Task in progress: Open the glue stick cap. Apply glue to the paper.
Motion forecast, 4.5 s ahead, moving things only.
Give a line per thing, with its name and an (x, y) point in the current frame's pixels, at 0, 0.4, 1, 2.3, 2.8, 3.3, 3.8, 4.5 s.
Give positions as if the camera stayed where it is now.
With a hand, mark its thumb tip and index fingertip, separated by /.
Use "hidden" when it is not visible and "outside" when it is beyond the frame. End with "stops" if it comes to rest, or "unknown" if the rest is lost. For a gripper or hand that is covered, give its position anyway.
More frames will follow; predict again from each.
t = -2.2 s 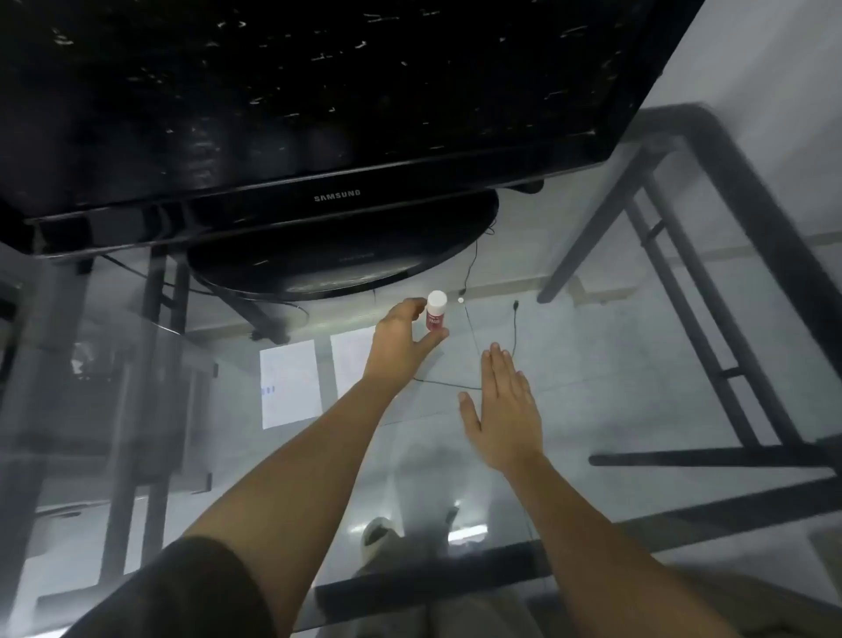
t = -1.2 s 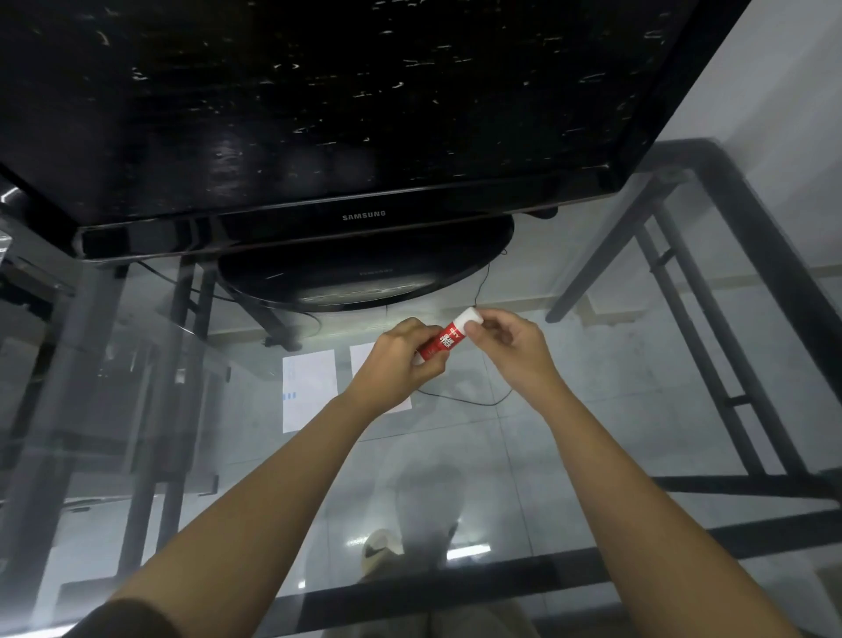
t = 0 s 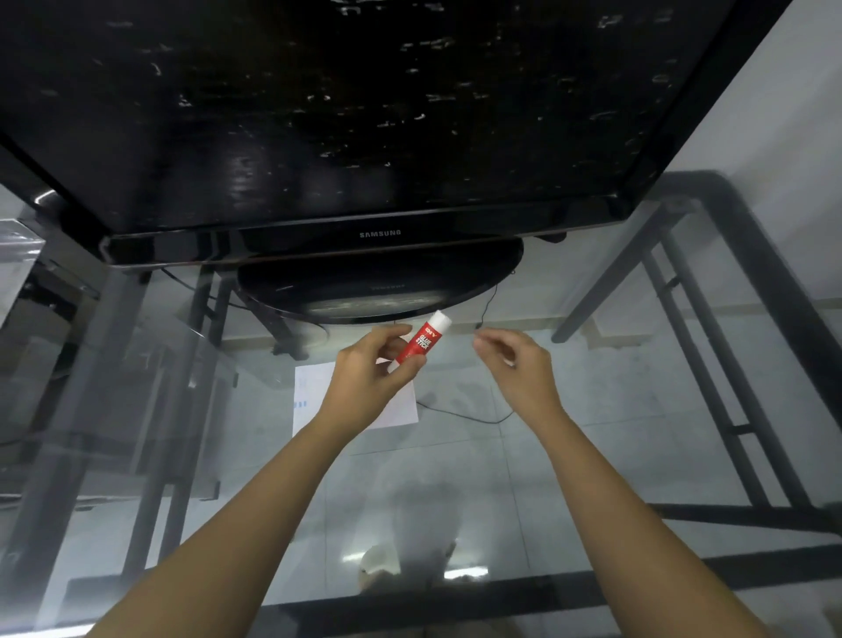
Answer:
red and white glue stick: (421, 342) (424, 345) (403, 348) (395, 347) (393, 345) (366, 342) (342, 362) (364, 399)
left hand: (421, 356)/(412, 329) (413, 355)/(410, 345) (391, 388)/(383, 375) (365, 366)/(369, 360) (364, 368)/(362, 354) (341, 365)/(344, 348) (321, 381)/(326, 374) (377, 412)/(371, 396)
right hand: (473, 342)/(474, 335) (426, 337)/(420, 344) (407, 333)/(402, 349) (400, 333)/(397, 340) (398, 332)/(398, 341) (388, 361)/(400, 337) (406, 407)/(409, 367) (414, 416)/(417, 376)

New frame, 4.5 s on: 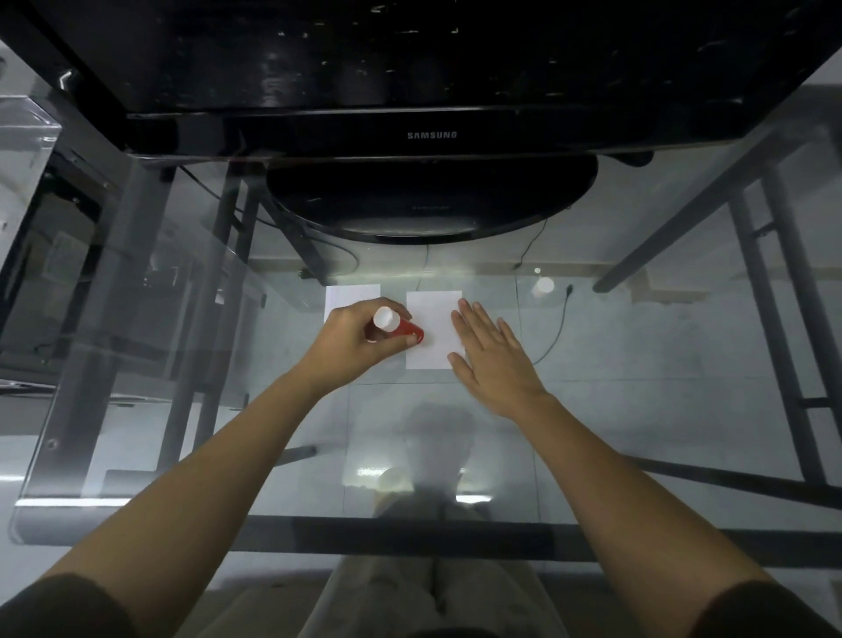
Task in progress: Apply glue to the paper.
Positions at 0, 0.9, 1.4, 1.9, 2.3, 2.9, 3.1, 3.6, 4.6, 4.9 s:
red and white glue stick: (401, 326) (409, 324) (407, 318) (424, 333) (427, 324) (422, 300) (406, 274) (417, 275) (450, 276) (426, 267)
left hand: (416, 341)/(409, 323) (421, 337)/(414, 323) (421, 336)/(412, 323) (435, 353)/(427, 337) (438, 343)/(429, 328) (432, 322)/(422, 305) (422, 295)/(409, 280) (432, 299)/(420, 285) (458, 291)/(445, 279) (448, 290)/(434, 275)
right hand: (452, 351)/(458, 308) (451, 350)/(461, 307) (449, 352)/(461, 306) (450, 351)/(461, 306) (449, 351)/(460, 306) (449, 351)/(460, 306) (449, 351)/(460, 306) (449, 352)/(460, 307) (452, 355)/(466, 329) (458, 350)/(460, 326)

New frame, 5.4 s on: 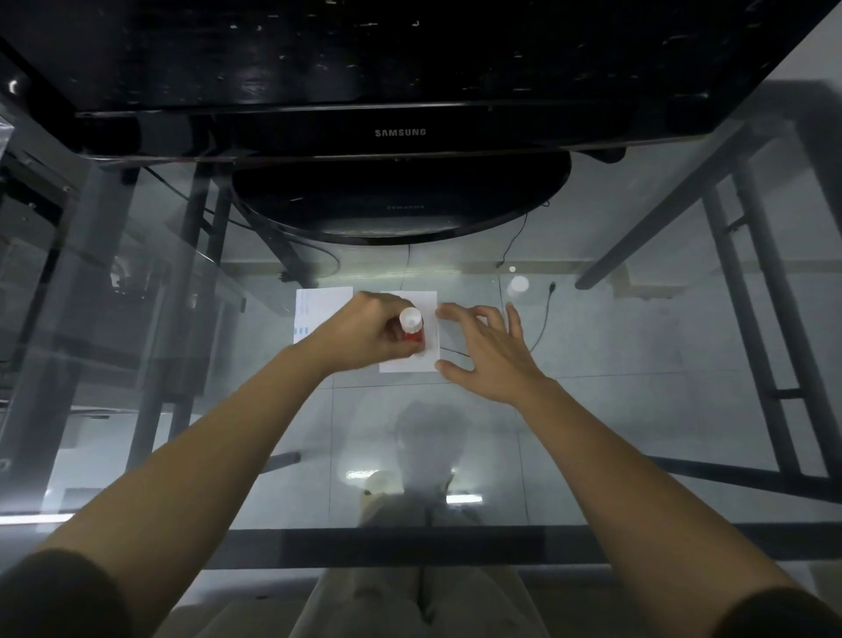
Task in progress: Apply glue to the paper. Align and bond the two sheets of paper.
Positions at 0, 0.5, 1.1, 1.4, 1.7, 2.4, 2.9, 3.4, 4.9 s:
red and white glue stick: (412, 325) (419, 326) (377, 310) (380, 319) (464, 262) (488, 264) stops
white paper sheet with blue marks: (318, 316) (318, 316) (318, 316) (318, 316) (318, 316) (318, 316) (280, 350) (284, 352) (343, 401)
left hand: (421, 344)/(412, 330) (430, 345)/(423, 331) (395, 318)/(383, 309) (378, 306)/(380, 309) (474, 283)/(461, 256) (484, 288)/(477, 249) (311, 341)/(303, 307) (320, 359)/(316, 330) (412, 299)/(416, 316)
right hand: (437, 361)/(441, 307) (437, 362)/(442, 306) (437, 360)/(433, 323) (443, 356)/(443, 325) (481, 356)/(508, 317) (478, 356)/(508, 316) (412, 362)/(451, 337) (415, 363)/(439, 340) (444, 350)/(444, 338)

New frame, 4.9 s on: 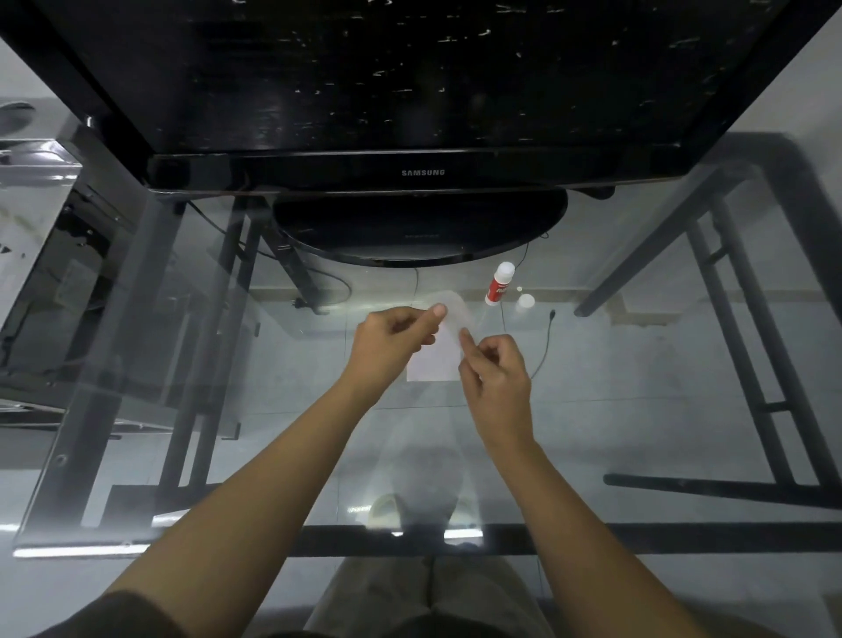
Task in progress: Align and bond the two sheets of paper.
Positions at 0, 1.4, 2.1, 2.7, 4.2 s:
white paper sheet with blue marks: (442, 329) (434, 341) stops
left hand: (440, 307)/(441, 323) (410, 327)/(405, 336) (410, 325)/(405, 341) (407, 330)/(404, 345) (414, 381)/(424, 345)
right hand: (464, 354)/(463, 345) (460, 330)/(462, 327) (459, 329)/(463, 328) (454, 333)/(451, 317) (438, 360)/(453, 312)

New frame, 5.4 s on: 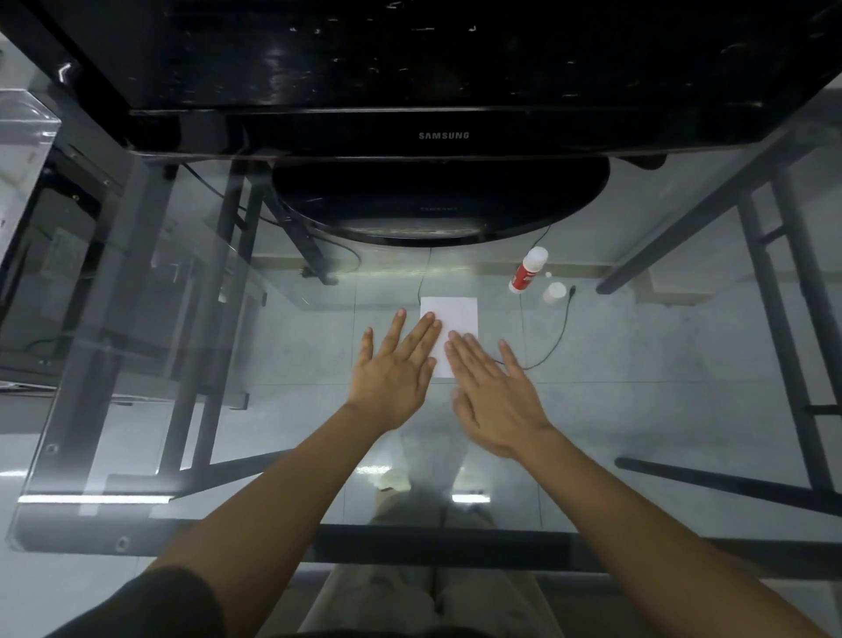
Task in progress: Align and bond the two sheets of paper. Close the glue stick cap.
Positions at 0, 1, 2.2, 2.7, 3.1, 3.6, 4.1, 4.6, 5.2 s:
red and white glue stick: (528, 270) (528, 270) (528, 270) (528, 270) (528, 270) (528, 270) (527, 269) (513, 240) (499, 199)
left hand: (432, 359)/(431, 318) (431, 357)/(430, 316) (445, 363)/(454, 323) (439, 360)/(427, 315) (445, 363)/(428, 310) (440, 331)/(429, 295) (537, 289)/(523, 258) (524, 254)/(509, 228) (495, 204)/(438, 206)
right hand: (453, 386)/(452, 338) (460, 350)/(460, 305) (472, 346)/(480, 303) (469, 347)/(479, 303) (463, 353)/(475, 302) (496, 352)/(506, 318) (549, 373)/(574, 335) (576, 298)/(578, 277) (514, 175)/(483, 182)

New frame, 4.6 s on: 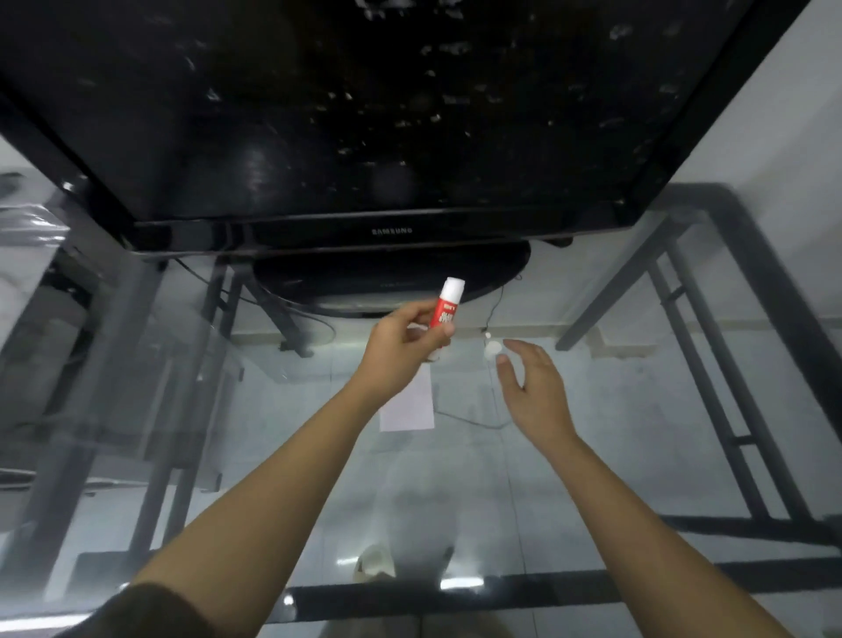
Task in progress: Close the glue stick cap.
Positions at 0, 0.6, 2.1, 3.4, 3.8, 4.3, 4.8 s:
red and white glue stick: (443, 314) (412, 290) (409, 274) (389, 299) (372, 305) (399, 319) (397, 321)
white glue stick cap: (493, 350) hidden hidden (490, 343) (494, 349) (450, 293) (439, 296)
left hand: (452, 324)/(441, 306) (407, 295)/(371, 297) (372, 275)/(396, 319) (378, 339)/(359, 310) (362, 345)/(343, 317) (385, 359)/(368, 324) (384, 359)/(369, 320)
right hand: (502, 357)/(504, 340) (417, 276)/(404, 279) (421, 256)/(415, 252) (473, 348)/(488, 311) (500, 364)/(494, 340) (445, 300)/(439, 275) (434, 306)/(429, 275)

